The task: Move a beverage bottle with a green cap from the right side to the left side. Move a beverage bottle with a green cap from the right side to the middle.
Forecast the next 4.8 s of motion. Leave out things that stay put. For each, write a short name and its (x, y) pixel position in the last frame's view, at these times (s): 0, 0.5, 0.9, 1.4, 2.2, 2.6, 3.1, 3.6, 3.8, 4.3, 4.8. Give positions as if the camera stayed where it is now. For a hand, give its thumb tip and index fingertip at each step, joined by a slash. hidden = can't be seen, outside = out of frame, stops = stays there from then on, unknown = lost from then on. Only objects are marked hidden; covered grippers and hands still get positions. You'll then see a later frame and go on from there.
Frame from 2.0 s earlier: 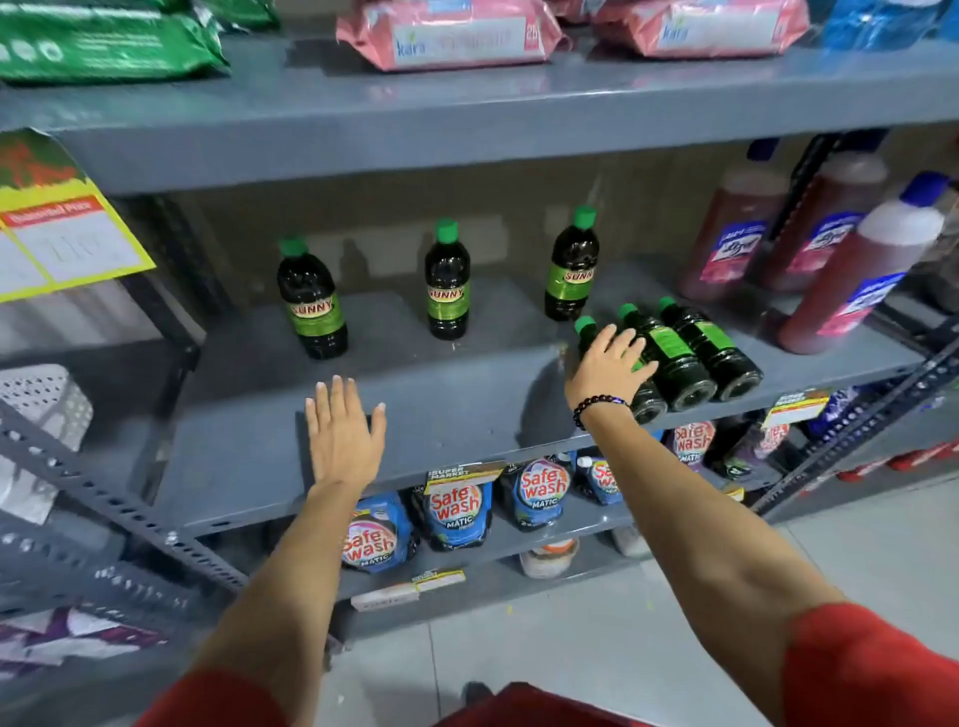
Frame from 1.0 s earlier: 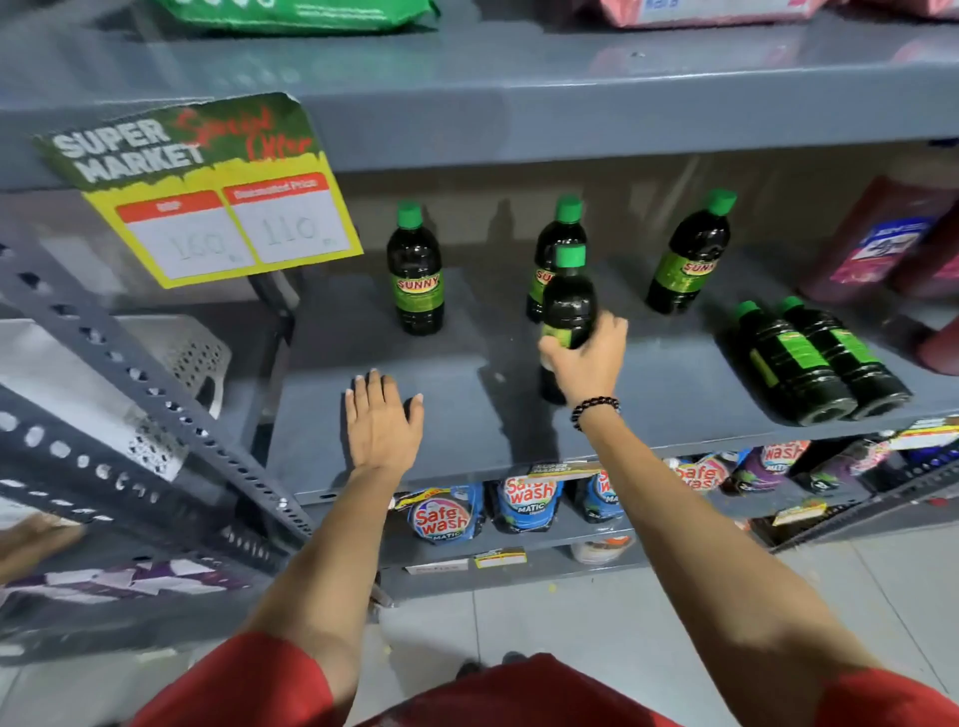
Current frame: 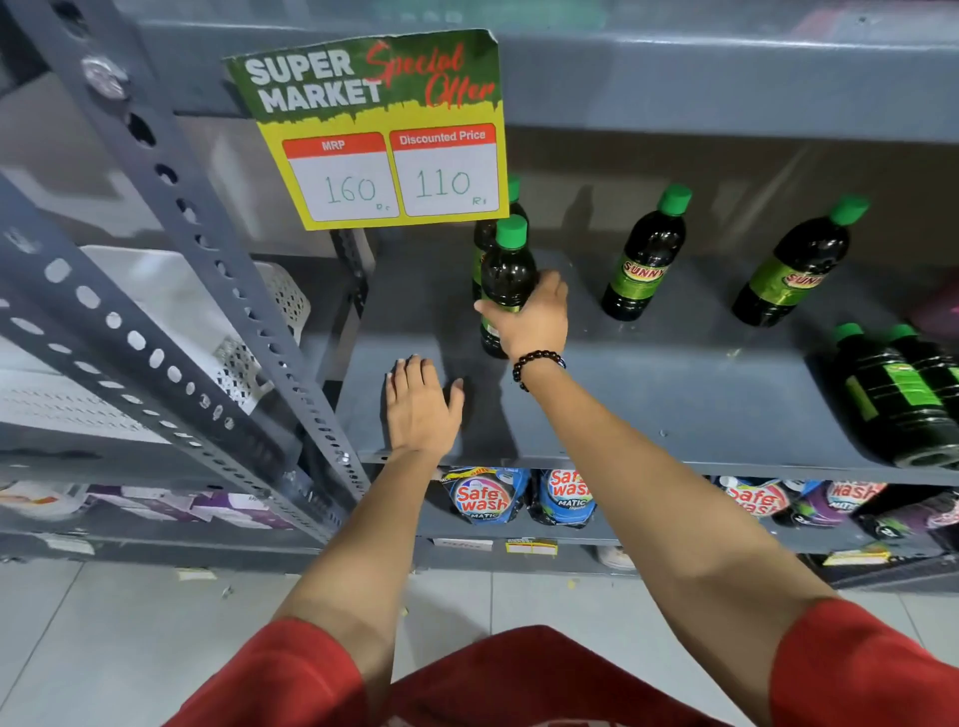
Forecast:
dark Sunny bottle with green cap: (895, 399) (895, 399) (895, 399) (895, 399) (895, 399) (896, 394) (830, 325) (656, 304) stops
left hand: (453, 383)/(422, 363) (451, 382)/(424, 364) (450, 383)/(424, 366) (450, 382)/(424, 366) (595, 389)/(572, 367) (609, 387)/(582, 365) (595, 384)/(571, 361) (569, 383)/(547, 367) stops
right hand: (477, 304)/(527, 288) (471, 254)/(524, 249) (486, 242)/(515, 232) (495, 241)/(498, 227) (770, 332)/(786, 324) (853, 396)/(930, 378) (803, 331)/(828, 328) (658, 330)/(671, 300) (662, 295)/(699, 265) (685, 235)/(685, 228) (671, 251)/(683, 235)

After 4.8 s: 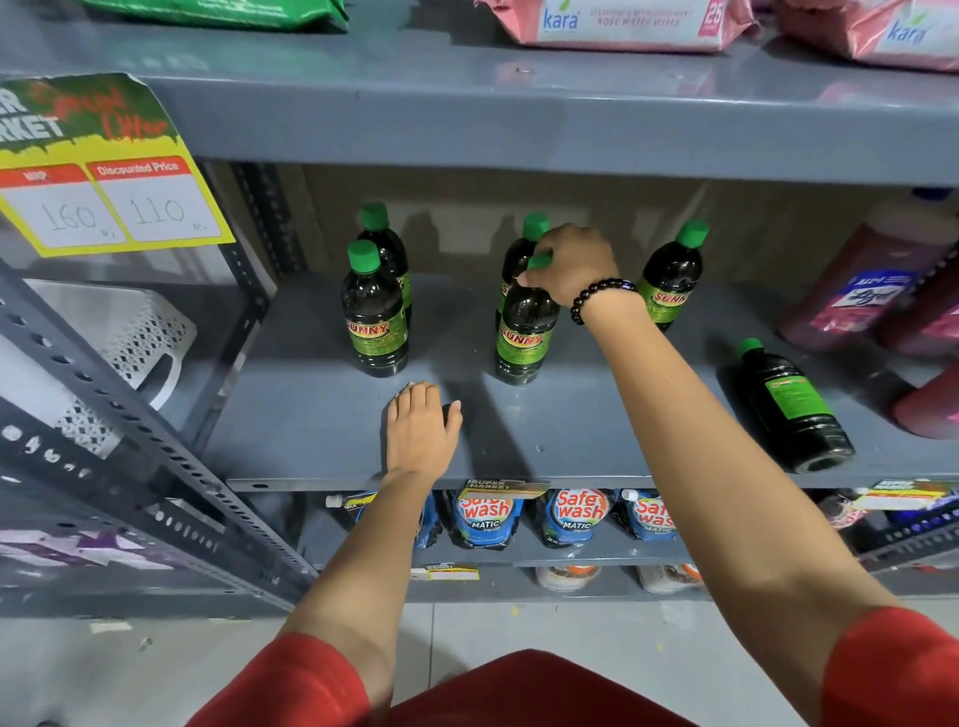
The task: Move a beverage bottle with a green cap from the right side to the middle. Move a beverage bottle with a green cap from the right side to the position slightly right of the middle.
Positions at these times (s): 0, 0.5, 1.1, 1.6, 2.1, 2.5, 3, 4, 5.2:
dark Sunny bottle with green cap: (796, 408) (796, 408) (809, 406) (809, 400) (708, 318) (677, 321) (682, 325) (678, 320) (723, 388)
left hand: (450, 404)/(431, 395) (454, 403)/(434, 394) (582, 413)/(559, 402) (604, 405)/(579, 396) (603, 403)/(578, 398) (603, 402)/(578, 398) (603, 403)/(579, 397) (601, 403)/(579, 397) (597, 407)/(572, 400)
right hand: (522, 273)/(538, 259) (521, 275)/(532, 248) (773, 377)/(794, 363) (762, 409)/(828, 371) (697, 342)/(714, 307) (675, 280)/(716, 263) (705, 272)/(681, 254) (640, 336)/(718, 320) (671, 411)/(739, 395)

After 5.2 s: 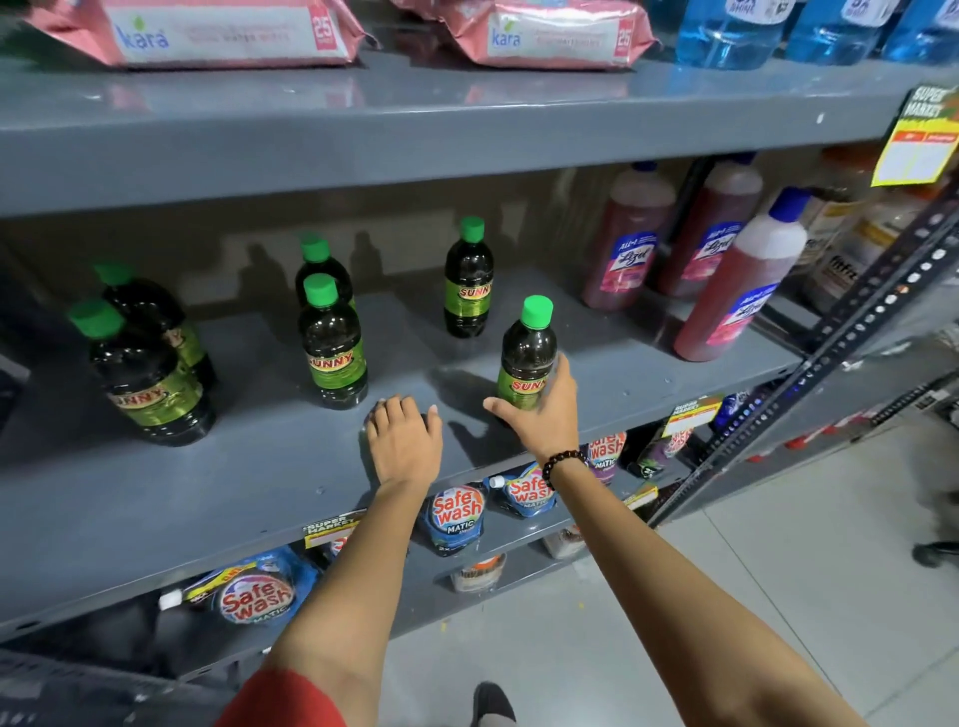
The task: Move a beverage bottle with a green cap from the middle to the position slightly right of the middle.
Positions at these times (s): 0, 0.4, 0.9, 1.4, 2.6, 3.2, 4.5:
dark Sunny bottle with green cap: (145, 379) (145, 379) (145, 379) (145, 379) (149, 377) (159, 384) (141, 467)
dark Sunny bottle with green cap: (333, 345) (333, 345) (333, 342) (347, 412) (357, 417) stops
left hand: (428, 411)/(406, 410) (310, 448)/(290, 441) (254, 464)/(231, 456) (253, 467)/(230, 459) (97, 515)/(66, 509) (99, 517)/(68, 512) (103, 516)/(76, 509)
right hand: (487, 398)/(545, 366) (400, 423)/(428, 418) (308, 366)/(359, 337) (316, 438)/(360, 395) (95, 422)/(172, 371) (94, 401)/(187, 345) (75, 503)/(133, 413)

